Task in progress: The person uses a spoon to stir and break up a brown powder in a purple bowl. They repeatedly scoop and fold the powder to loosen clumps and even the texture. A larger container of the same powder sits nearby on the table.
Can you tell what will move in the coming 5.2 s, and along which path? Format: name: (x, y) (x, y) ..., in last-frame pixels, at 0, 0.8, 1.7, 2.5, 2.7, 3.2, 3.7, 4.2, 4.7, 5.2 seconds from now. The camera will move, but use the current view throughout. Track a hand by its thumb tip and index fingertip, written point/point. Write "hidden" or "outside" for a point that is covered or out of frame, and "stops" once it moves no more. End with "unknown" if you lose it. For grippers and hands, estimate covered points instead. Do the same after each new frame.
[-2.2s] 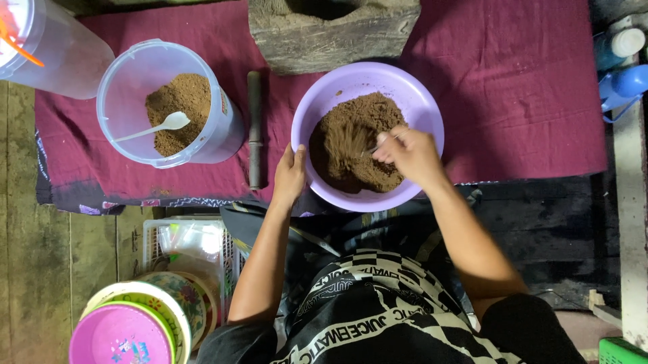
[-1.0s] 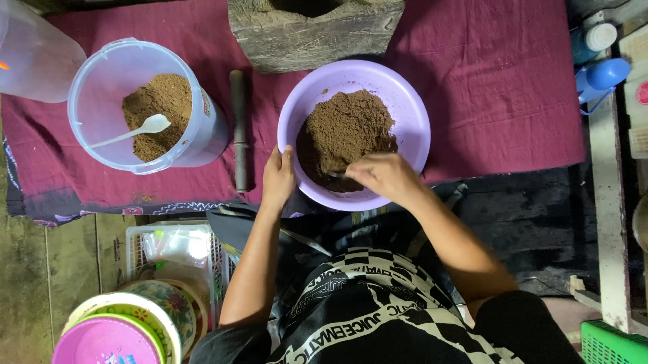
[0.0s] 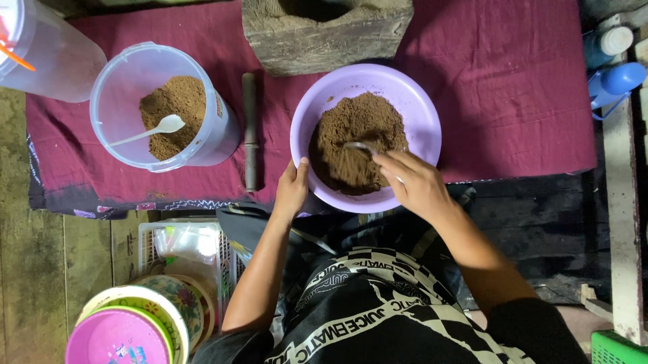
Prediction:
metal spoon: (372, 152) (404, 146) (376, 106) (373, 135) (366, 147) (416, 153) (389, 160) (370, 160) (344, 140) (395, 144)
left hand: (307, 157)/(303, 154) (296, 147)/(294, 136) (296, 145)/(294, 134) (299, 145)/(297, 134) stops
right hand: (388, 169)/(375, 159) (412, 155)/(405, 151) (397, 102)/(386, 101) (384, 138)/(373, 135) (384, 161)/(370, 154) (420, 156)/(423, 162) (393, 150)/(394, 160) (370, 155)/(367, 159) (352, 139)/(342, 139) (405, 143)/(402, 139)

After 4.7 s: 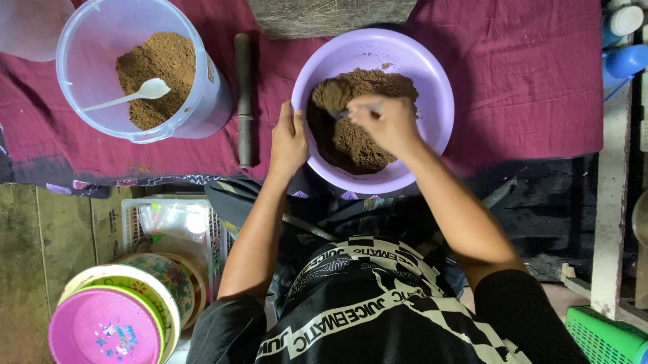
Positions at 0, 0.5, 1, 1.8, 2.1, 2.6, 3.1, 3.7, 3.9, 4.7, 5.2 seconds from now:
metal spoon: (350, 110) (406, 115) (377, 132) (359, 91) (422, 101) (368, 146) (416, 131) (373, 171) (379, 125) (337, 141) (403, 82)
right hand: (358, 109)/(348, 109) (417, 115)/(414, 110) (382, 139)/(376, 135) (373, 93)/(356, 96) (429, 115)/(420, 108) (378, 159)/(365, 152) (414, 144)/(418, 144) (384, 166)/(376, 171) (384, 123)/(376, 125) (343, 143)/(327, 142) (411, 90)/(406, 81)

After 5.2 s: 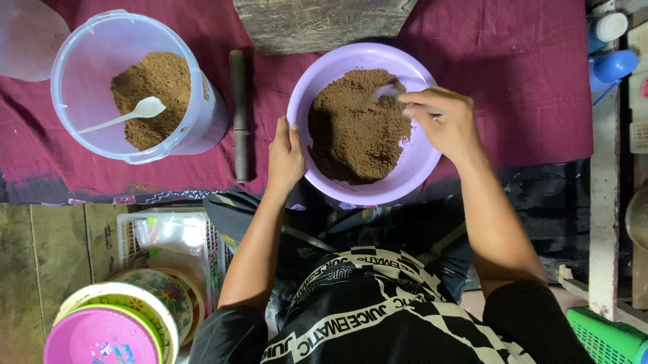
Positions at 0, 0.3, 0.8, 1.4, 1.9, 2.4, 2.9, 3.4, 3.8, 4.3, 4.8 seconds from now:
metal spoon: (396, 98) (393, 87) (394, 116) (396, 116) (410, 151) (383, 132) (384, 128) (375, 124) (359, 139) (373, 146) (356, 120)
right hand: (404, 106)/(399, 97) (398, 91)/(388, 88) (395, 132)/(388, 132) (403, 126)/(397, 123) (410, 163)/(414, 155) (386, 131)/(384, 135) (393, 126)/(386, 124) (387, 136)/(372, 130) (371, 150)/(356, 145) (385, 153)/(369, 150) (365, 116)/(356, 119)

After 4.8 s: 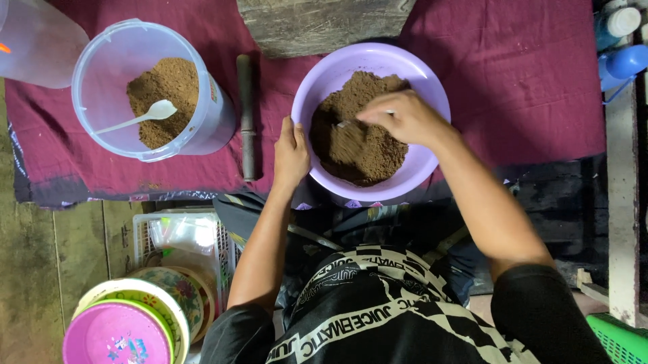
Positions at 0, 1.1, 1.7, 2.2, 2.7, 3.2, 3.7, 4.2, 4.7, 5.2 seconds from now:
metal spoon: (358, 119) (423, 106) (378, 150) (370, 131) (380, 131) (378, 139) (386, 88) (393, 141) (375, 123) (416, 157)
right hand: (367, 115)/(359, 118) (423, 113)/(427, 117) (386, 157)/(373, 157) (380, 138)/(366, 137) (395, 131)/(382, 132) (389, 152)/(376, 147) (390, 93)/(382, 92) (407, 153)/(391, 150) (385, 134)/(370, 129) (419, 163)/(419, 168)

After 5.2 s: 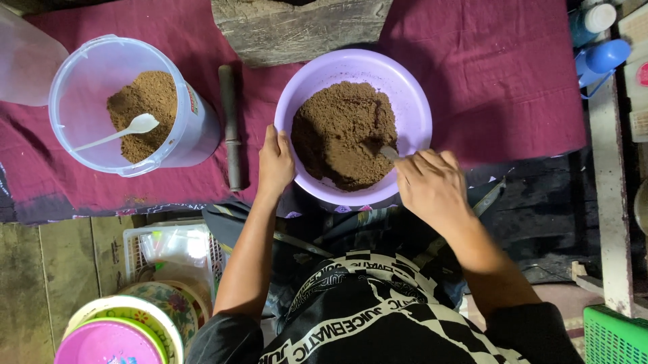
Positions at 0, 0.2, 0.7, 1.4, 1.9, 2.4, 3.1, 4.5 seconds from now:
purple plastic bowl of brown powder: (353, 127) (353, 128) (352, 127) (353, 126) (352, 127) (353, 126) (342, 120) (342, 129)
metal spoon: (398, 160) (366, 162) (337, 106) (371, 151) (400, 138) (361, 144) (398, 116) (402, 135)
left hand: (283, 134)/(280, 125) (284, 134)/(280, 125) (281, 133)/(279, 124) (282, 133)/(283, 125) (282, 134)/(283, 124) (283, 135)/(284, 125) (274, 125)/(268, 105) (273, 119)/(274, 105)
right hand: (401, 165)/(402, 170) (381, 168)/(367, 171) (348, 110)/(336, 111) (382, 146)/(371, 150) (405, 141)/(404, 146) (374, 145)/(366, 151) (423, 119)/(401, 117) (409, 121)/(406, 122)

